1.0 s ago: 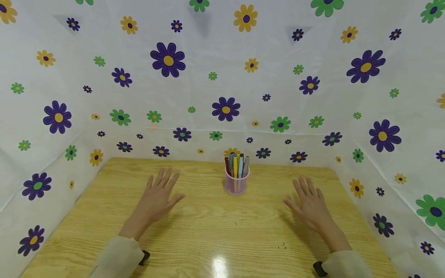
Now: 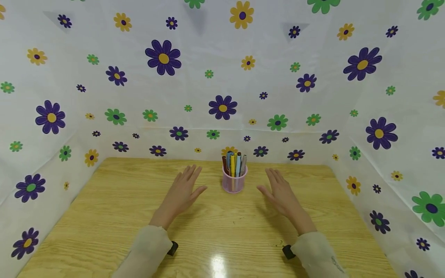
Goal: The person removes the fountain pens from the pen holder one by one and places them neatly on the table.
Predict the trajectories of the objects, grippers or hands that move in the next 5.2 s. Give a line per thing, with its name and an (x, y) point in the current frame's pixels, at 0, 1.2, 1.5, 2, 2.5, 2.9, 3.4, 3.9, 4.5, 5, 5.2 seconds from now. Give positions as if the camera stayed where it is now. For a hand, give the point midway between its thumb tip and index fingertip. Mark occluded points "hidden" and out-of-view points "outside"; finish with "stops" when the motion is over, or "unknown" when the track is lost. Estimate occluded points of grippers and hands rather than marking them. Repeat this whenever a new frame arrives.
pink pen holder: (234, 180) (234, 180) (233, 181) (234, 181) (234, 184) (233, 189) (232, 194) (230, 202) (226, 210) (219, 216) (217, 217)
grey fountain pen: (243, 168) (243, 168) (242, 168) (243, 169) (243, 172) (243, 176) (242, 182) (241, 189) (236, 197) (230, 203) (228, 205)
light blue fountain pen: (238, 169) (238, 169) (238, 169) (238, 170) (238, 173) (238, 176) (237, 182) (236, 189) (230, 199) (225, 204) (222, 205)
dark red fountain pen: (239, 154) (239, 154) (239, 154) (240, 155) (241, 158) (241, 162) (239, 167) (238, 174) (234, 182) (228, 187) (226, 188)
left hand: (205, 175) (222, 167) (225, 166) (227, 167) (227, 170) (227, 172) (226, 178) (224, 184) (219, 192) (212, 196) (210, 197)
right hand: (263, 176) (245, 166) (243, 165) (243, 166) (242, 170) (242, 173) (240, 179) (238, 187) (233, 197) (227, 202) (224, 204)

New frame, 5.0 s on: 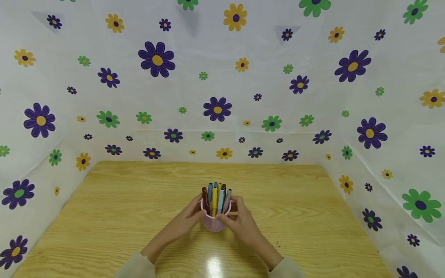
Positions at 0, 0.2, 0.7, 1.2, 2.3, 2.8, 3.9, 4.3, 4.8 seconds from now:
pink pen holder: (215, 218) (213, 219) (209, 223) stops
grey fountain pen: (226, 205) (224, 206) (220, 210) (219, 212) (220, 209) (225, 200) (247, 188) (248, 193) (247, 200)
light blue fountain pen: (220, 205) (218, 207) (215, 210) stops
dark red fountain pen: (224, 188) (222, 190) (218, 193) (217, 195) (215, 204) stops
left hand: (208, 198) (205, 199) (201, 204) stops
right hand: (222, 203) (220, 206) (217, 208) (217, 210) (222, 200) (229, 190) (251, 174) (251, 178) (250, 185)

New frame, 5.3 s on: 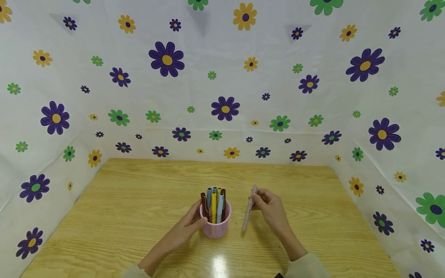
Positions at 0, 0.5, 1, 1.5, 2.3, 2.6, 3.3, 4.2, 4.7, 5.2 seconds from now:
grey fountain pen: (250, 208) (246, 216) (245, 220) (244, 223) (243, 227) (243, 229) (237, 230) stops
right hand: (252, 193) (249, 197) (246, 200) (244, 203) (242, 206) (242, 207) (247, 198) (235, 195) (226, 198) (219, 198)

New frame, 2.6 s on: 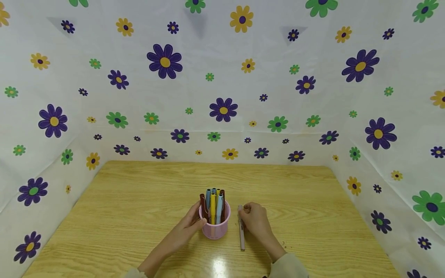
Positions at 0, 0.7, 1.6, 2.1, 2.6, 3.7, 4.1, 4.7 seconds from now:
light blue fountain pen: (219, 212) (219, 212) (219, 212) (219, 212) (218, 212) (221, 208) (228, 197) (248, 182)
right hand: (242, 208) (246, 199) (234, 195) (225, 199) (218, 199) (224, 194) (232, 183) (256, 168)

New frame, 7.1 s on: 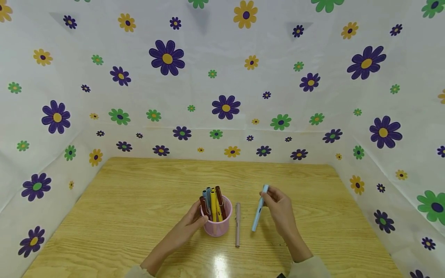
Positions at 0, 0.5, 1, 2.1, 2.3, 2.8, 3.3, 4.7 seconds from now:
light blue fountain pen: (260, 208) (254, 216) (250, 221) (246, 226) (246, 226) (242, 226) stops
right hand: (262, 189) (256, 195) (251, 201) (247, 206) (248, 205) (248, 205) (252, 197) (228, 187)

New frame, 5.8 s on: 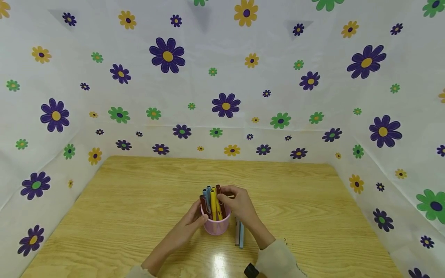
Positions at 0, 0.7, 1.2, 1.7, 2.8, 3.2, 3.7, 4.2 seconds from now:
dark red fountain pen: (222, 202) (226, 192) (236, 183) (247, 178) (265, 187) (267, 192) (268, 196) (268, 202)
right hand: (219, 191) (228, 180) (241, 171) (253, 166) (270, 172) (270, 176) (272, 181) (271, 185)

